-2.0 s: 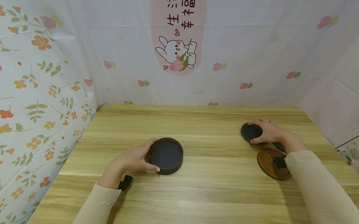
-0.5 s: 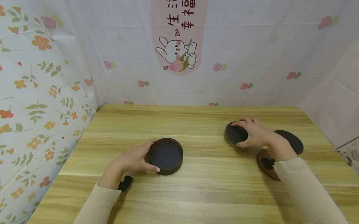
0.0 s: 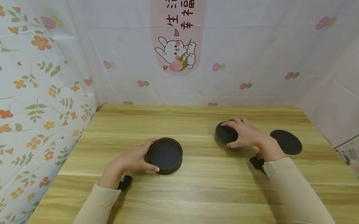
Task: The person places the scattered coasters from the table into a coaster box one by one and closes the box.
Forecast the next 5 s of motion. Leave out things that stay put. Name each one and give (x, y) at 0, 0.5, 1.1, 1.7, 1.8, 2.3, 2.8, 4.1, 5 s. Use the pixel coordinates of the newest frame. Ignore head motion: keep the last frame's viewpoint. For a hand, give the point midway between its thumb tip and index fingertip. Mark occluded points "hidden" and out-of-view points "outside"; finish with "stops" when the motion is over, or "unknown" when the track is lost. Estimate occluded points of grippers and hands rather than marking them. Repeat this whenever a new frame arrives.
round black coaster: (227, 133) (218, 135) (205, 138) (192, 141) (189, 142) (177, 145) (167, 151) (162, 154) (164, 156)
right hand: (226, 135) (218, 138) (204, 141) (191, 146) (188, 147) (176, 150) (166, 156) (161, 157) (164, 158)

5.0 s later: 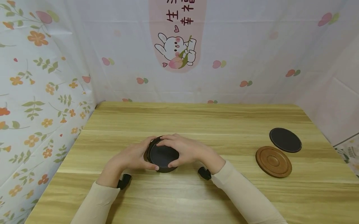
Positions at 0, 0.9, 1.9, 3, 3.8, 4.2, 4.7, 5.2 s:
right hand: (164, 156) (196, 146) (242, 140) (280, 138) stops

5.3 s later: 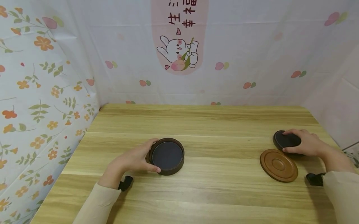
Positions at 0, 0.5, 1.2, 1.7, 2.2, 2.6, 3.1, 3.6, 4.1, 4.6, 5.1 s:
round black coaster: (288, 141) (283, 138) (263, 133) (248, 133) (229, 132) (212, 135) (191, 140) (174, 146) (165, 152) stops
right hand: (287, 142) (282, 139) (262, 136) (246, 135) (229, 136) (211, 140) (191, 146) (174, 152) (165, 158) (165, 159) (178, 154)

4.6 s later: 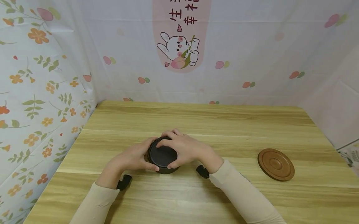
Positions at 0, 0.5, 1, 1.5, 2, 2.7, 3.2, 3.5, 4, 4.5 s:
right hand: (164, 158) (177, 153) (201, 149) (244, 148) (271, 155) (270, 163) (272, 164) (273, 164) (273, 163) (266, 159)

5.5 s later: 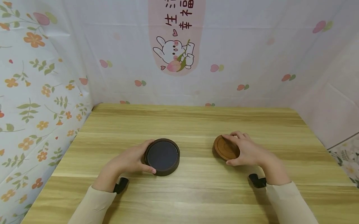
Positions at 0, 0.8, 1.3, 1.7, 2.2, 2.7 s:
round brown wooden box lid: (228, 149) (207, 148) (192, 147) (181, 150) (168, 152) (161, 153)
right hand: (227, 149) (206, 149) (191, 149) (180, 152) (168, 155) (161, 156)

